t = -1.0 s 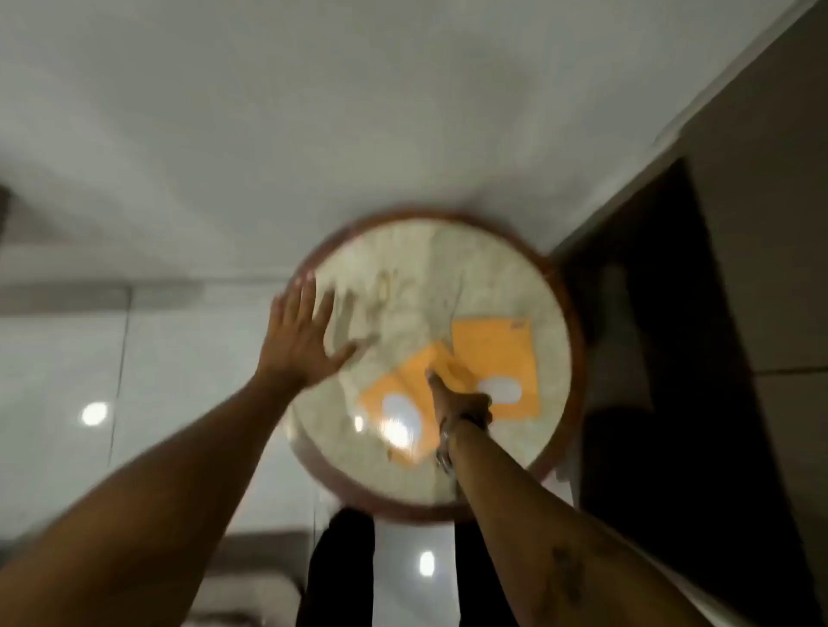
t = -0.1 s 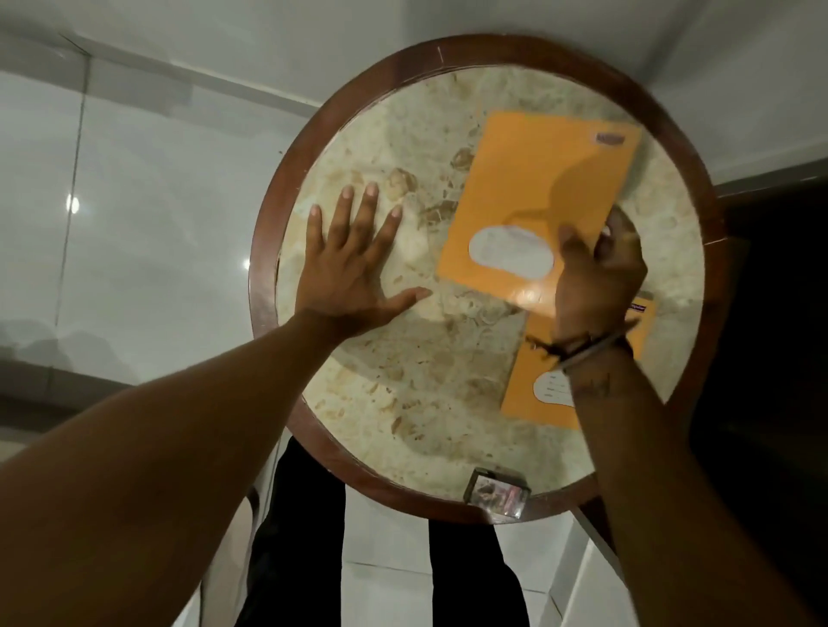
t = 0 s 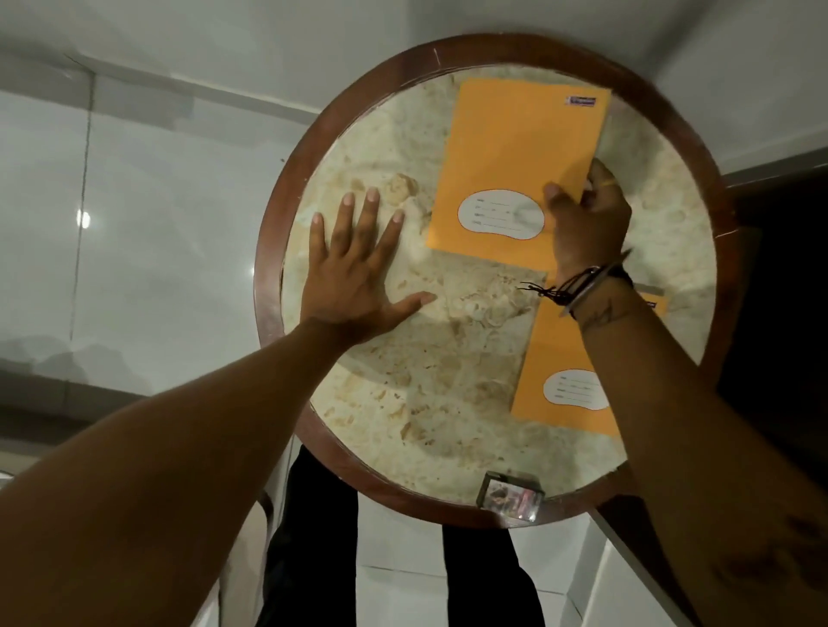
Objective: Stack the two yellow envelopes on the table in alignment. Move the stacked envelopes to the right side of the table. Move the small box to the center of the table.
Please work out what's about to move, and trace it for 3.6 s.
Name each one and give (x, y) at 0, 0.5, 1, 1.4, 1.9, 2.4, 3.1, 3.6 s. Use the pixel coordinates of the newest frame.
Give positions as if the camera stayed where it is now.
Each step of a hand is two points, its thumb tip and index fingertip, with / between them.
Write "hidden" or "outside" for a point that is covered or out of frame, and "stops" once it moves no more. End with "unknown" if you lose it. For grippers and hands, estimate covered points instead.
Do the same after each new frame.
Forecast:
yellow envelope with white label: (517, 175) (497, 181) (497, 181) (497, 181) hidden hidden hidden hidden
yellow envelope with white label: (580, 358) (580, 358) (617, 365) (533, 185) (498, 185) (529, 246) (653, 227) (670, 238)
left hand: (429, 291)/(393, 209) (426, 289)/(388, 206) (426, 289)/(388, 207) (426, 288)/(387, 207) (436, 213)/(400, 185) (490, 246)/(460, 218) (630, 230)/(585, 250) (515, 277)/(458, 194)
right hand: (552, 188)/(582, 166) (582, 285)/(655, 280) (640, 363)/(657, 361) (564, 189)/(574, 173) (531, 168)/(576, 178) (561, 269)/(608, 237) (674, 243)/(682, 239) (562, 448)/(593, 392)

